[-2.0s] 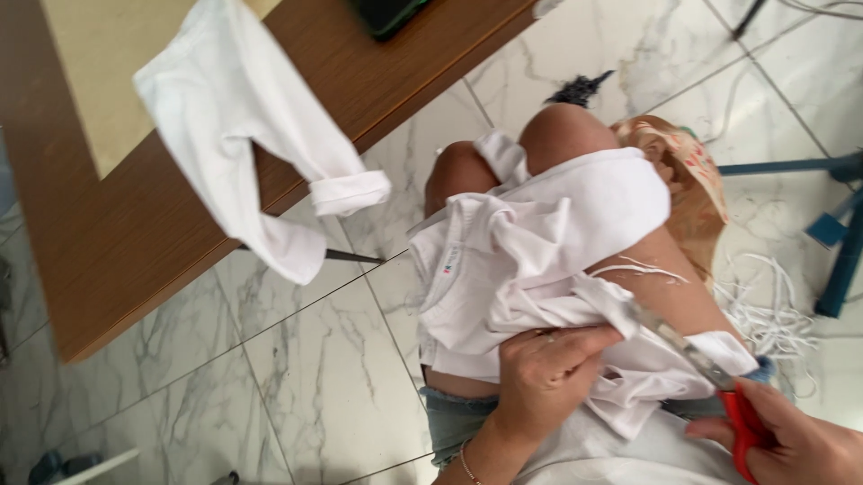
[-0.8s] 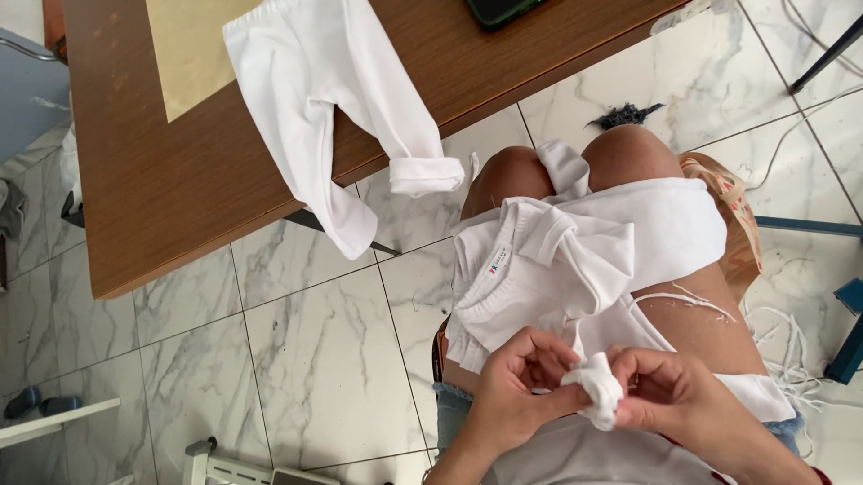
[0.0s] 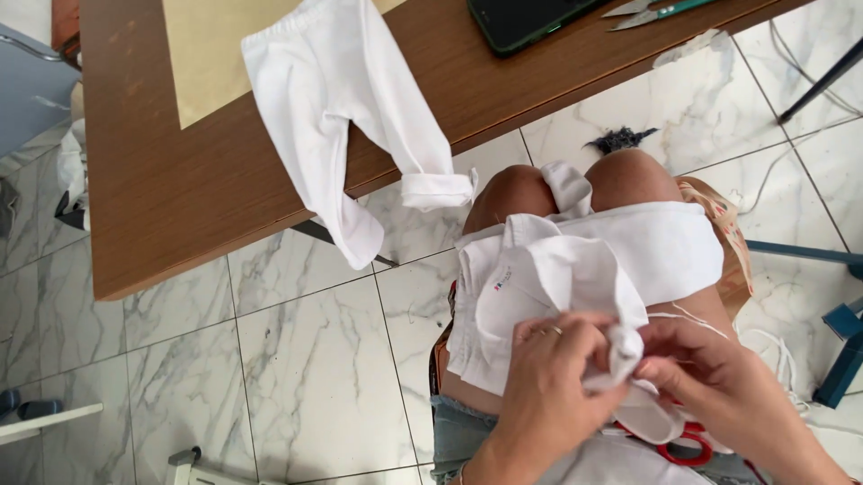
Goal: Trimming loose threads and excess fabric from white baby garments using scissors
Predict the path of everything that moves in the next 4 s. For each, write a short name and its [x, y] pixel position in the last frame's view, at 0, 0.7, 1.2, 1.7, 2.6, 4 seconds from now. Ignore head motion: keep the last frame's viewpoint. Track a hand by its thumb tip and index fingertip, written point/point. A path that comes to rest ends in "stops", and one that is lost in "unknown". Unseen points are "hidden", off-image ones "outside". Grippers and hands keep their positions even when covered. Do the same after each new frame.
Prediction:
white baby pants: [566, 296] [583, 302] [603, 303] [330, 90] [354, 101] [354, 101]
white baby pants: [654, 256] [654, 256] [654, 256] [654, 256] [575, 303] [583, 296]
left hand: [618, 379]/[595, 357] [594, 359]/[566, 318] [530, 335]/[498, 330] outside [508, 344]/[483, 310] [544, 294]/[512, 276]
right hand: [644, 370]/[631, 350] [752, 354]/[750, 350] unknown

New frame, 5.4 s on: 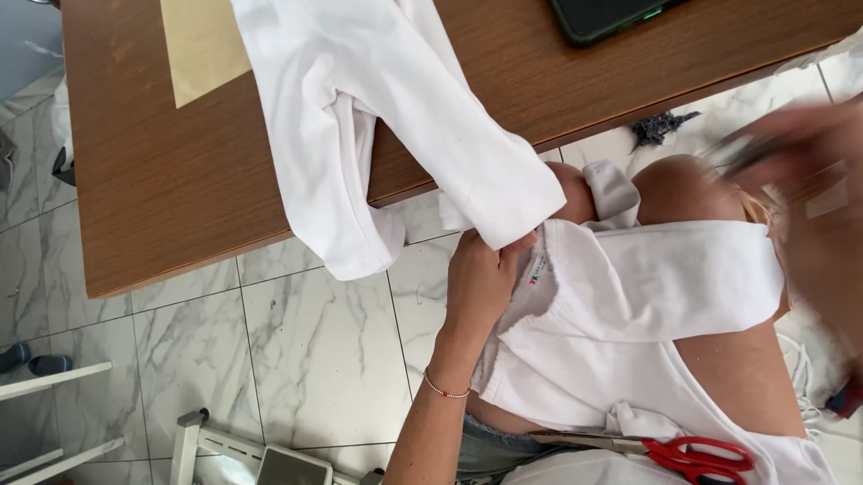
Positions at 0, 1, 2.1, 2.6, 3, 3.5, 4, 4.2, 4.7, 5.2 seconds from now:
green thread snips: [748, 151] hidden [774, 326] outside [825, 394] outside [862, 457] outside outside [862, 414]
white baby pants: [607, 296] [593, 308] [658, 325] [749, 322] [783, 323] [783, 327] [789, 333] [795, 336] [764, 328] [753, 339]
left hand: [510, 243]/[529, 240] [527, 232]/[526, 236] [642, 384]/[611, 363] [741, 369]/[744, 352] [766, 380]/[761, 359] [763, 379]/[767, 356] [759, 382]/[769, 357] [765, 384]/[762, 348] [787, 393]/[765, 360] [742, 352]/[728, 353]
right hand: [716, 180]/[765, 127] [570, 255]/[605, 267] [685, 320]/[737, 347] [834, 389]/[821, 362] [766, 404]/[783, 382] [764, 412]/[816, 360] [777, 428]/[787, 415] [795, 421]/[826, 384] [769, 387]/[781, 364] [758, 394]/[768, 380]

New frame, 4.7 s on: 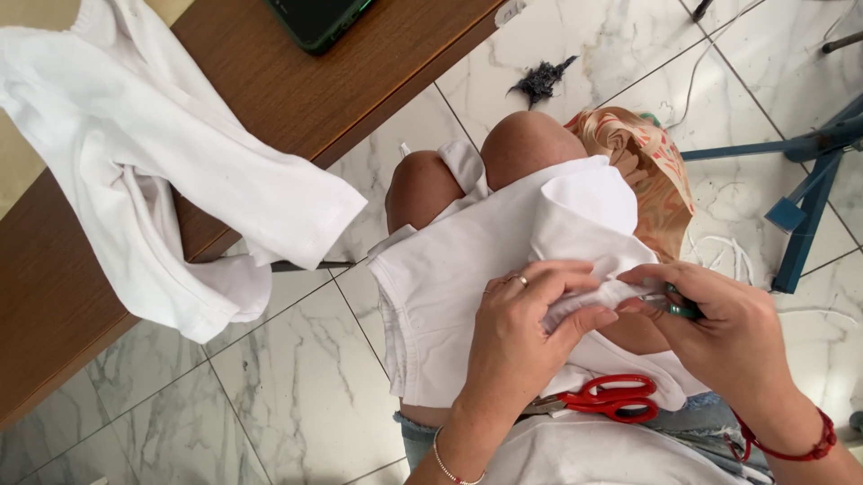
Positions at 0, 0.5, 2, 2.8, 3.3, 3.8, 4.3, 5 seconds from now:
green thread snips: [674, 303] [673, 312] [720, 90] [442, 2] [433, 3] [414, 20] [658, 188] [595, 243]
white baby pants: [591, 256] [595, 267] [475, 295] [447, 311] [436, 317] [432, 322] [435, 315] [446, 310]
left hand: [611, 313]/[592, 288] [586, 284]/[575, 288] [387, 329]/[370, 304] [535, 240]/[536, 238] [505, 234]/[499, 217] [505, 244]/[512, 213] [535, 240]/[529, 232] [534, 236]/[550, 232]
right hand: [631, 305]/[634, 281] [631, 314]/[636, 298] [720, 95]/[722, 84] outside/[456, 1] outside/[454, 12] outside/[438, 28] [657, 216]/[640, 210] [582, 256]/[601, 247]

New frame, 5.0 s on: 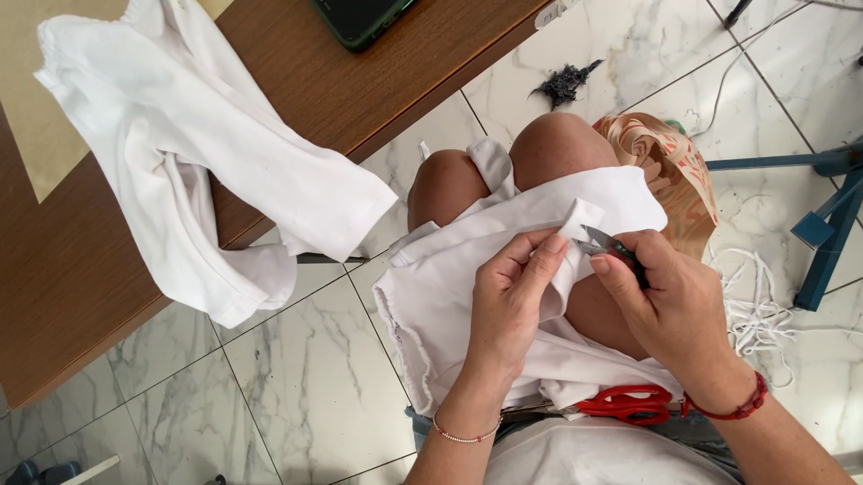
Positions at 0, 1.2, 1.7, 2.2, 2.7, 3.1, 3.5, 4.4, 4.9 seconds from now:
red-handled scissors: [596, 406] [596, 406] [596, 406] [596, 406] [596, 406] [596, 406] [593, 407] [741, 384] [671, 349]
green thread snips: [615, 251] [667, 265] [689, 318] [675, 337] [616, 237] [459, 22] [429, 43] stops
white baby pants: [465, 310] [468, 315] [476, 312] [473, 322] [458, 309] [438, 319] [452, 322] stops
left hand: [557, 241]/[573, 237] [590, 272]/[602, 260] [605, 338]/[569, 316] [575, 330]/[596, 321] [571, 340]/[567, 274] [550, 304]/[534, 254] [543, 295]/[535, 249] [545, 305]/[539, 253] [564, 328]/[550, 267]
right hand: [603, 262]/[622, 255] [604, 257]/[613, 233] [637, 310]/[634, 319] [627, 334]/[615, 333] [653, 248]/[607, 215] outside/[481, 17] [629, 422]/[610, 423] [696, 427]/[726, 396] [632, 404]/[698, 366]

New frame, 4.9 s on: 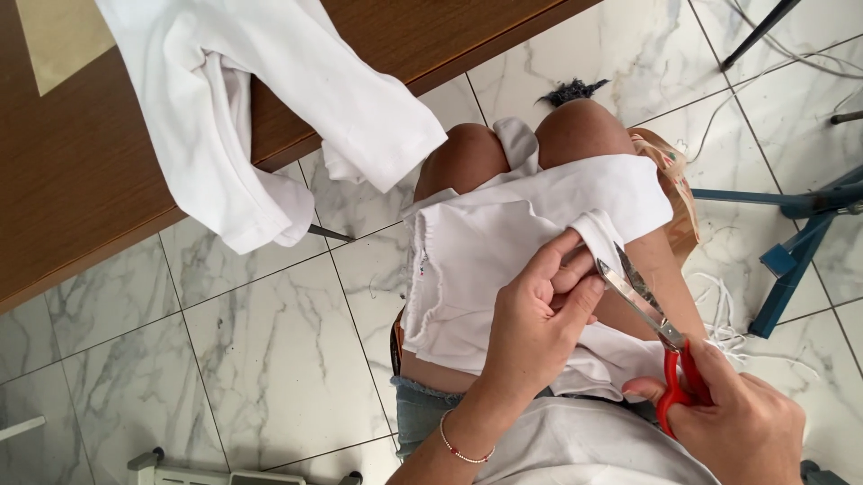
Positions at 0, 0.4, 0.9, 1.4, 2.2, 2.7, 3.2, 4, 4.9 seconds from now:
left hand: [600, 282]/[589, 226] [608, 280]/[594, 227] [617, 285]/[611, 239] [635, 297]/[622, 237] [620, 276]/[612, 241] [627, 287]/[590, 217] [626, 293]/[594, 223] [624, 272]/[606, 228] [624, 270]/[603, 227]
right hand: [625, 384]/[692, 351] [643, 378]/[690, 356] [654, 376]/[692, 349] [636, 378]/[695, 340] [638, 384]/[686, 355] [636, 386]/[694, 355] [632, 379]/[692, 341] [643, 374]/[684, 357] [635, 374]/[682, 350]

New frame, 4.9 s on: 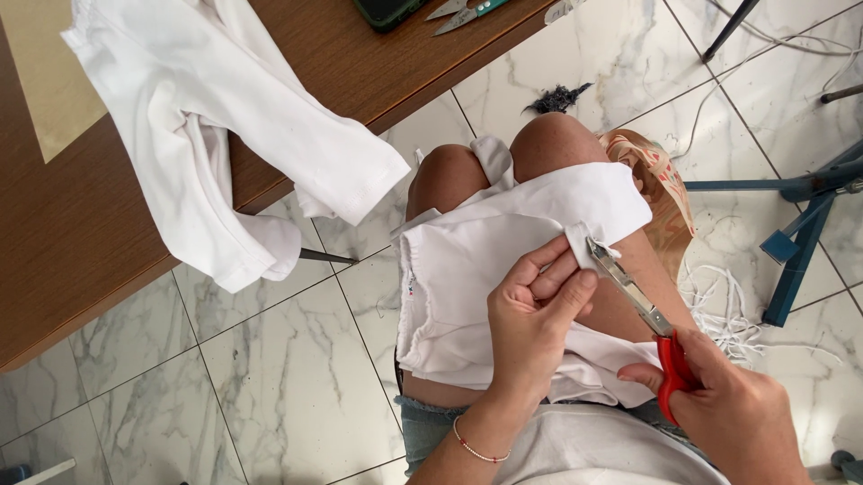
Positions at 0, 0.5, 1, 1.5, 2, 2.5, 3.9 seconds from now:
red-handled scissors: [661, 329] [653, 327] [668, 332] [650, 318] [653, 320] [660, 335] [678, 333]
left hand: [590, 275]/[572, 234] [603, 291]/[569, 235] [596, 281]/[578, 230] [611, 286]/[570, 228] [589, 266]/[572, 230] [588, 255]/[581, 230] [627, 276]/[584, 214]
right hand: [629, 375]/[674, 347] [623, 369]/[658, 338] [639, 372]/[680, 336] [609, 368]/[663, 335] [618, 366]/[669, 343] [627, 385]/[679, 349] [647, 377]/[680, 335]

